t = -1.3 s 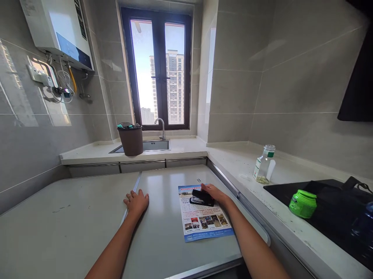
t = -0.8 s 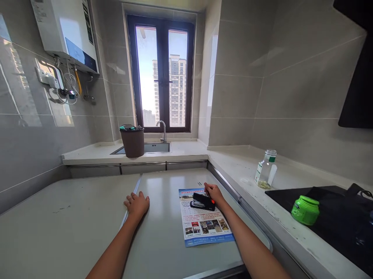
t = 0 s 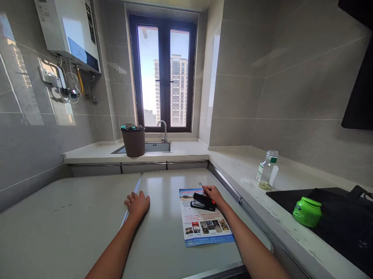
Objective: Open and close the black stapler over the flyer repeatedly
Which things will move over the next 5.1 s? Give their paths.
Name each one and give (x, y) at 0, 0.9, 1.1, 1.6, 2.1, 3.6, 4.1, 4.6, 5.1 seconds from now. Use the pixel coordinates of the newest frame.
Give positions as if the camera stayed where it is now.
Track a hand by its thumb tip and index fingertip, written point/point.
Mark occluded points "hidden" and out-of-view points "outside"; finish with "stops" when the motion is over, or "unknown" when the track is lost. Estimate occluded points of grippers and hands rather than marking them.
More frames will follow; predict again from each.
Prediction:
black stapler: (203, 202) (203, 203) (196, 203) (159, 208) (157, 209) (157, 209) (155, 208) (183, 202) (182, 201)
blue and white printed flyer: (205, 217) (203, 217) (194, 217) (155, 227) (152, 227) (152, 227) (152, 226) (183, 218) (184, 218)
left hand: (146, 197)/(140, 194) (146, 197)/(140, 194) (146, 197)/(140, 194) (128, 198)/(127, 196) (130, 198)/(127, 197) (130, 198)/(127, 198) (131, 198)/(127, 197) (133, 195)/(133, 192) (170, 216)/(173, 206)
right hand: (202, 185)/(205, 194) (197, 192)/(195, 188) (191, 193)/(188, 189) (156, 198)/(151, 194) (167, 190)/(167, 192) (169, 197)/(170, 195) (152, 214)/(153, 205) (180, 207)/(180, 199) (183, 205)/(180, 197)

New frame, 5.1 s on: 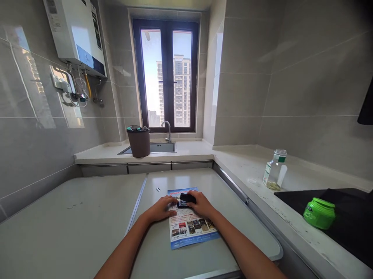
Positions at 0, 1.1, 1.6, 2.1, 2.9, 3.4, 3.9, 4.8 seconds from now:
left hand: (176, 215)/(179, 205) (176, 212)/(179, 205) (177, 210)/(180, 204) (176, 210)/(179, 203) (175, 211)/(176, 206) (175, 211)/(176, 207) (175, 211)/(176, 206) (175, 197)/(174, 199)
right hand: (188, 205)/(186, 196) (196, 199)/(193, 197) (195, 198)/(193, 196) (196, 198)/(193, 196) (196, 200)/(191, 196) (195, 200)/(190, 197) (195, 200)/(190, 196) (186, 203)/(186, 197)

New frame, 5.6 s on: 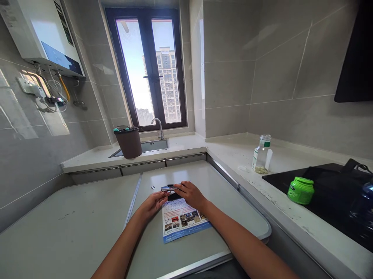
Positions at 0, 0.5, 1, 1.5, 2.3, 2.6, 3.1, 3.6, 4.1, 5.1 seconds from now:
black stapler: (174, 192) (174, 190) (182, 183) (179, 194) (175, 196) (175, 196) (181, 196) stops
small metal staple strips: (153, 188) (153, 188) (153, 188) (153, 188) (153, 188) (153, 188) (197, 179) stops
left hand: (165, 193)/(166, 191) (163, 194)/(166, 190) (161, 192)/(161, 188) (163, 188)/(164, 187) (173, 197)/(176, 191) (172, 196)/(175, 191) (159, 191)/(160, 192) (156, 195)/(157, 192) (152, 196)/(155, 195) (161, 188)/(162, 185)
right hand: (183, 192)/(173, 191) (179, 193)/(173, 192) (187, 187)/(182, 180) (181, 199)/(179, 193) (176, 197)/(171, 193) (176, 196)/(172, 197) (199, 180)/(197, 180) (202, 183)/(201, 183) (198, 183)/(198, 184) (181, 193)/(178, 187)

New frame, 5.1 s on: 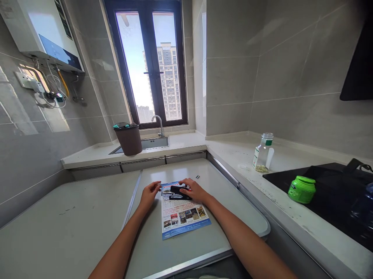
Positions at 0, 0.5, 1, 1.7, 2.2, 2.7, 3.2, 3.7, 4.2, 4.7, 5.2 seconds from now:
black stapler: (180, 192) (179, 192) (179, 193) (178, 192) (181, 192) (178, 202) (189, 181) (193, 180) (191, 183) (188, 185) (186, 185)
blue and white printed flyer: (182, 208) (182, 208) (182, 208) (182, 208) (182, 208) (182, 208) (182, 208) (179, 215) (168, 205) (168, 210) (169, 211)
left hand: (161, 185)/(161, 182) (167, 194)/(168, 193) (168, 194)/(169, 193) (168, 196)/(171, 193) (168, 197)/(168, 192) (174, 208)/(174, 198) (166, 195)/(166, 188) (161, 191)/(164, 191) (155, 184)/(153, 181) (159, 188)/(158, 184) (160, 188)/(158, 184)
right hand: (180, 190)/(177, 184) (179, 193)/(176, 188) (180, 194)/(176, 189) (179, 197)/(175, 186) (180, 194)/(178, 186) (177, 206)/(173, 197) (188, 182)/(188, 176) (192, 180)/(193, 176) (191, 184)/(189, 178) (189, 186)/(182, 180) (189, 186)/(180, 180)

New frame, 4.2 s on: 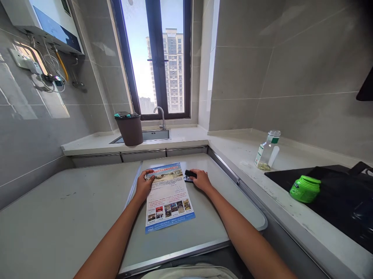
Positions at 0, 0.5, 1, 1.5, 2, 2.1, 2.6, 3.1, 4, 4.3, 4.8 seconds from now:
black stapler: (191, 176) (188, 178) (186, 178) (185, 179) (183, 180) (184, 180) (190, 176) (171, 190) (198, 192) stops
blue and white printed flyer: (167, 196) (168, 201) (168, 201) (168, 202) (169, 202) (169, 201) (169, 204) (170, 206) (200, 204) stops
left hand: (156, 175)/(154, 172) (159, 179)/(158, 175) (160, 179)/(158, 175) (160, 179)/(159, 176) (159, 180)/(158, 176) (159, 181)/(158, 176) (159, 185)/(160, 179) stops
right hand: (191, 177)/(189, 171) (189, 179)/(182, 173) (189, 179)/(180, 172) (189, 180)/(179, 174) (189, 182)/(179, 178) (189, 182)/(179, 179) (196, 178)/(192, 174) (172, 195)/(171, 187) (195, 190)/(195, 191) (192, 175)/(197, 180) (192, 180)/(196, 182)

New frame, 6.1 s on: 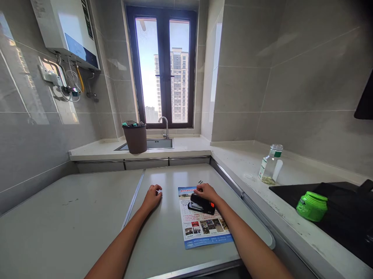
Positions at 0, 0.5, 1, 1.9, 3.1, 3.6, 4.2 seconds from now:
right hand: (195, 191)/(198, 195) (195, 191)/(199, 195) (195, 191)/(199, 195) (195, 191)/(199, 195) (196, 190)/(196, 183) (195, 190)/(195, 183) (191, 190)/(190, 183)

